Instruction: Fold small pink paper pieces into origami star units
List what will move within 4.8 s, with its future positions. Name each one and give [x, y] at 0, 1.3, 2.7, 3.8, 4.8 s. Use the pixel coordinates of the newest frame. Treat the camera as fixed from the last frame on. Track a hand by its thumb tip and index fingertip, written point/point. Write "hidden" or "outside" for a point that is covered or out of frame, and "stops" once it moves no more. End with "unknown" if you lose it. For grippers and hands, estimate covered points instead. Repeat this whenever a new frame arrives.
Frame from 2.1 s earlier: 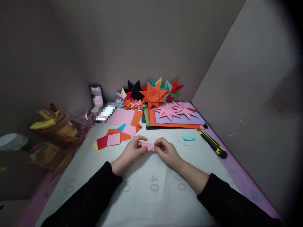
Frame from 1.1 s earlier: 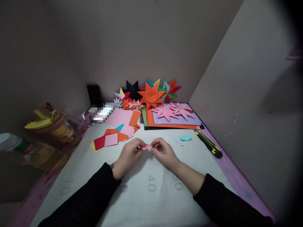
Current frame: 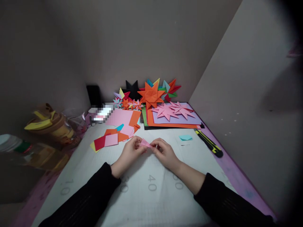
small pink origami paper piece: [146, 144] [149, 146] [152, 151] [153, 147] [150, 148]
left hand: [148, 146]/[143, 144] [147, 148]/[146, 140] [149, 153]/[150, 151] [150, 149]/[149, 150] [150, 149]/[148, 147]

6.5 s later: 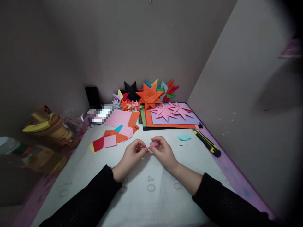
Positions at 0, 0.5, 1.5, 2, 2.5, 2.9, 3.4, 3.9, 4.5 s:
small pink origami paper piece: [152, 146] [148, 138] [143, 144] [145, 143] [142, 144] [140, 142] [143, 143] [145, 142] [142, 145]
left hand: [147, 148]/[145, 148] [143, 143]/[139, 143] [148, 149]/[146, 149] [147, 147]/[146, 147] [147, 147]/[144, 146] [144, 144]/[139, 141] [147, 147]/[142, 141] [143, 143]/[137, 138] [147, 147]/[143, 142]
right hand: [150, 147]/[153, 141] [151, 146]/[153, 143] [148, 147]/[149, 147] [149, 146]/[152, 145] [148, 148]/[151, 144] [150, 146]/[154, 141] [147, 148]/[150, 151] [149, 147]/[151, 150] [147, 149]/[149, 152]

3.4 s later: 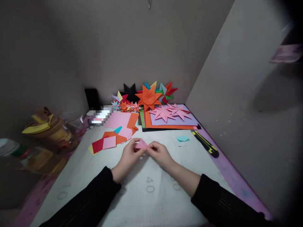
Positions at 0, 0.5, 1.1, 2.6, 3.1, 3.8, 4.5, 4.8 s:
small pink origami paper piece: [143, 144] [144, 143] [142, 146] [145, 149] [148, 145] stops
left hand: [146, 148]/[141, 141] [142, 144]/[137, 139] [146, 148]/[143, 143] [145, 150]/[142, 148] [147, 150]/[147, 147] [146, 148]/[141, 147] [145, 150]/[144, 146] [144, 150]/[145, 149]
right hand: [146, 148]/[149, 152] [148, 148]/[150, 151] [147, 150]/[148, 153] [149, 152]/[146, 151] [150, 145]/[151, 146] [151, 144]/[155, 142] [151, 144]/[155, 144] [150, 147]/[151, 146]

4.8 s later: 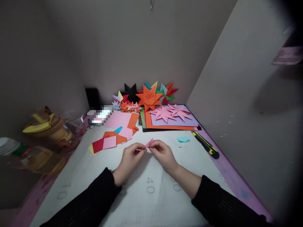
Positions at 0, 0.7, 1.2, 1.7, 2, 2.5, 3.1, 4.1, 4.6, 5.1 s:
small pink origami paper piece: [150, 144] [150, 145] [151, 145] [152, 143] [150, 146] [149, 148] [150, 153] [149, 151] [148, 149] [148, 147]
left hand: [145, 150]/[146, 149] [146, 150]/[144, 151] [147, 149]/[140, 149] [147, 151]/[143, 148] [149, 149]/[148, 153] [150, 150]/[148, 152] [147, 150]/[146, 156] [146, 150]/[145, 147] [146, 149]/[147, 146] [144, 145]/[143, 146]
right hand: [151, 147]/[152, 147] [151, 148]/[151, 148] [151, 146]/[158, 144] [153, 143]/[161, 141] [150, 146]/[158, 144] [151, 146]/[156, 144] [151, 146]/[156, 144] [152, 148]/[153, 142] stops

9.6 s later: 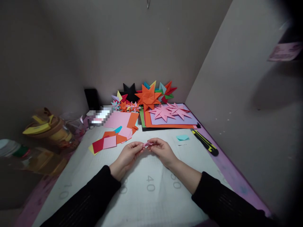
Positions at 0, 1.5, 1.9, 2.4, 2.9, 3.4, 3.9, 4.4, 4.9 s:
right hand: [150, 147]/[149, 142] [149, 148]/[149, 147] [150, 148]/[149, 149] [150, 148]/[150, 151] [150, 147]/[150, 150] [151, 145]/[151, 147] stops

